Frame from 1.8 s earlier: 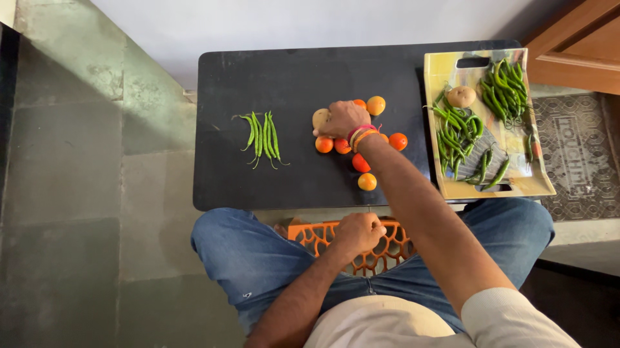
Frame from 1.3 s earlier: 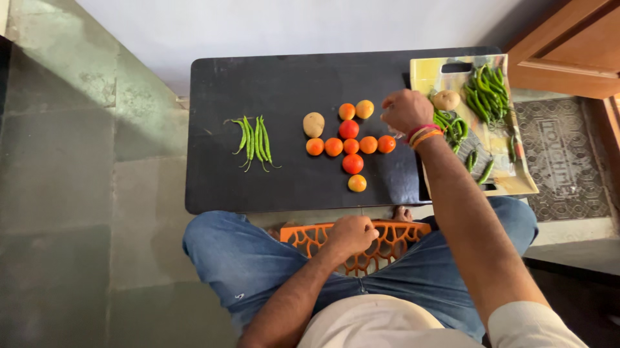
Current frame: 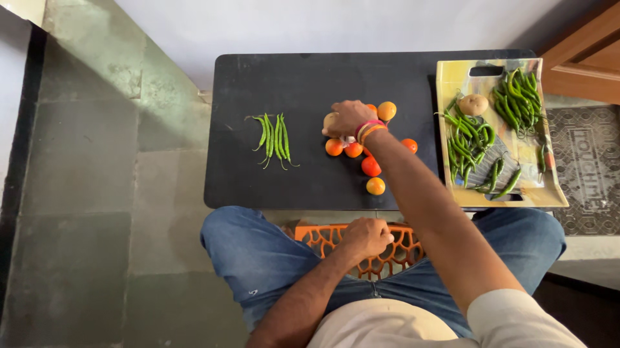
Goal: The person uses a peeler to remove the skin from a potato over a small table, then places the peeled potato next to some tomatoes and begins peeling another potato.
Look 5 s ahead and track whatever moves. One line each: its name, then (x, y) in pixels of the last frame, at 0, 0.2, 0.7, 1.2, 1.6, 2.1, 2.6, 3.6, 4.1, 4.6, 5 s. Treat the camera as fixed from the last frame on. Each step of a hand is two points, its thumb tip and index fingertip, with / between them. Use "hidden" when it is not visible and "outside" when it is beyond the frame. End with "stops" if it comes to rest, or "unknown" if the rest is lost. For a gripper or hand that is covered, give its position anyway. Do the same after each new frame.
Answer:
round brown potato: (473, 104) (473, 104) (473, 104) (473, 104) (473, 104) (473, 101) (480, 129) (369, 216) (370, 220) (370, 206) (376, 207)
small crumpled grey-white cloth: (347, 140) (345, 140) (346, 140) (433, 151) (485, 144) (467, 132) (467, 153) (403, 191) (364, 201) (382, 205) (393, 198)
left hand: (393, 237)/(386, 237) (394, 238)/(385, 238) (393, 240)/(386, 239) (394, 239)/(388, 236) (391, 238)/(386, 234) (390, 237)/(385, 232) (394, 223)/(392, 222) (370, 204)/(370, 194) (350, 201)/(368, 188) (368, 209)/(364, 181) (383, 215)/(375, 183)
right hand: (329, 132)/(333, 116) (325, 132)/(327, 111) (330, 130)/(332, 105) (415, 132)/(424, 133) (481, 127)/(486, 115) (462, 100)/(464, 89) (469, 136)/(476, 110) (405, 203)/(415, 186) (366, 230)/(364, 202) (389, 212)/(384, 195) (387, 203)/(391, 186)

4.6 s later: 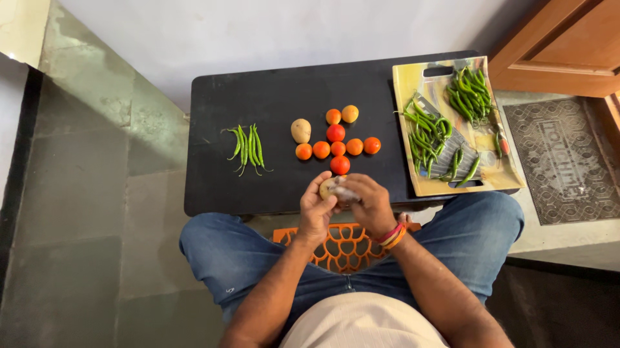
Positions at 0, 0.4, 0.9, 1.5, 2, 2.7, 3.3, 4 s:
small crumpled grey-white cloth: (344, 190) (352, 182) (358, 180) (356, 180) (359, 180) (363, 180) (365, 180) (356, 186)
left hand: (333, 196)/(330, 173) (349, 202)/(340, 174) (348, 202)/(338, 175) (346, 198)/(332, 172) (347, 197)/(335, 176) (349, 199)/(333, 172) (345, 195)/(332, 173) (344, 190)/(341, 173)
right hand: (352, 197)/(343, 180) (348, 188)/(349, 172) (355, 186)/(352, 171) (346, 190)/(348, 172) (350, 184)/(349, 175) (352, 186)/(352, 174) (358, 186)/(357, 175) (354, 194)/(349, 181)

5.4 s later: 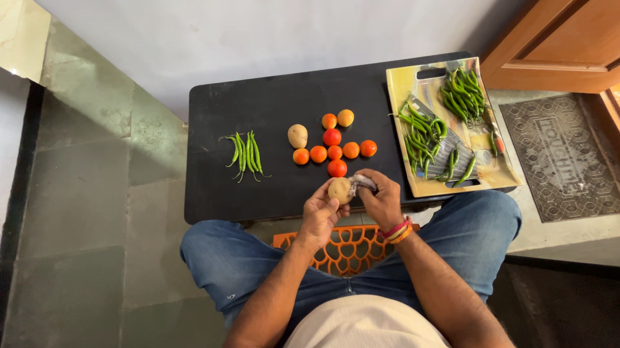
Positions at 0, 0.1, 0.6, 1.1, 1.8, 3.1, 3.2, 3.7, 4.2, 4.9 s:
small crumpled grey-white cloth: (363, 182) (365, 179) (350, 188) (367, 177) (358, 183) (356, 188) (356, 185) (354, 191) stops
right hand: (361, 184)/(358, 173) (363, 181)/(367, 171) (345, 195)/(342, 180) (360, 181)/(366, 168) (356, 187)/(354, 177) (355, 191)/(350, 185) stops

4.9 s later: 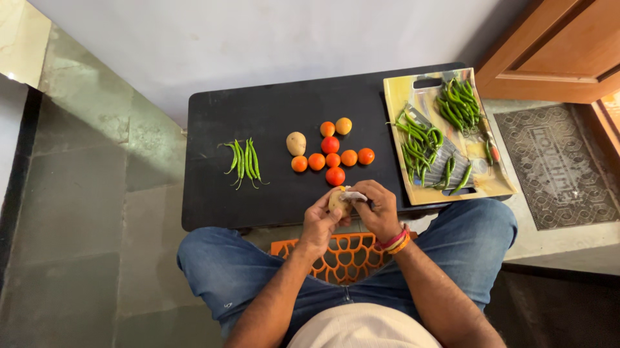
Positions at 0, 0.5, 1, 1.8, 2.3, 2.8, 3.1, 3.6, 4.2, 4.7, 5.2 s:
small crumpled grey-white cloth: (354, 196) (355, 195) (353, 210) (359, 187) (355, 200) (356, 197) (359, 188) (351, 207) (360, 189) (356, 192) (353, 201)
left hand: (341, 207)/(343, 188) (335, 204)/(338, 187) (331, 200)/(332, 184) (336, 204)/(335, 185) (335, 202)/(329, 181) (343, 211)/(334, 184) (348, 217)/(341, 188) (337, 204)/(331, 181) (344, 213)/(340, 187) (337, 207)/(332, 185) (339, 206)/(333, 184)
right hand: (355, 197)/(350, 190) (354, 196)/(350, 191) (361, 211)/(350, 206) (358, 190)/(354, 183) (355, 204)/(349, 198) (355, 200)/(349, 194) (358, 193)/(353, 184) (352, 210)/(345, 204) (357, 193)/(353, 184) (354, 199)/(349, 189) (352, 206)/(345, 200)

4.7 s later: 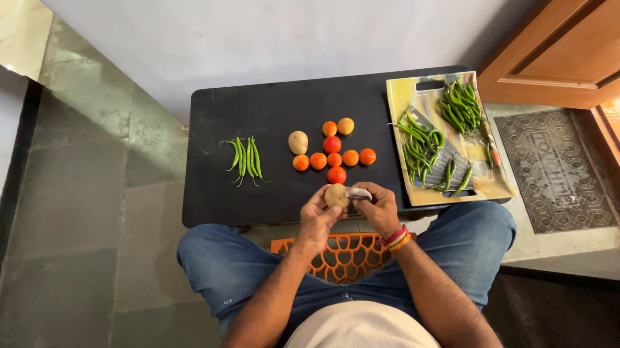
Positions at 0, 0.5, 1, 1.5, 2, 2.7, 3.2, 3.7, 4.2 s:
small crumpled grey-white cloth: (358, 193) (355, 202) (352, 206) (354, 204) (361, 188) (349, 206) (361, 189) (350, 207) (355, 199)
left hand: (339, 207)/(335, 186) (341, 207)/(336, 185) (339, 201)/(335, 186) (343, 206)/(341, 186) (347, 213)/(345, 189) (351, 217)/(345, 191) (343, 207)/(346, 188) stops
right hand: (356, 200)/(351, 190) (354, 206)/(348, 200) (350, 212)/(347, 203) (352, 210)/(348, 201) (358, 194)/(354, 187) (353, 210)/(346, 200) (361, 194)/(358, 190) (352, 209)/(345, 199) (355, 200)/(353, 192)

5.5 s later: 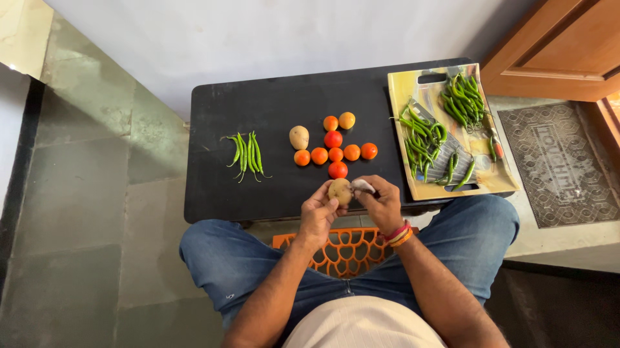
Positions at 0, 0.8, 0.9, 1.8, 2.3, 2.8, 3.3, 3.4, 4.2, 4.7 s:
small crumpled grey-white cloth: (362, 186) (360, 180) (361, 180) (350, 202) (360, 182) (355, 196) (354, 194) (357, 189) (354, 195) (353, 199)
left hand: (337, 198)/(338, 181) (350, 205)/(348, 184) (349, 204)/(350, 185) (335, 195)/(339, 183) (342, 203)/(347, 186) (339, 200)/(338, 179) (338, 200)/(336, 177) (339, 201)/(337, 178) (339, 201)/(337, 179) (344, 207)/(340, 182)
right hand: (358, 191)/(354, 184) (358, 185)/(353, 177) (357, 186)/(353, 179) (352, 209)/(346, 199) (361, 188)/(359, 179) (355, 200)/(350, 191) (356, 197)/(353, 190) (358, 192)/(356, 185) (353, 199)/(350, 191) (352, 203)/(350, 196)

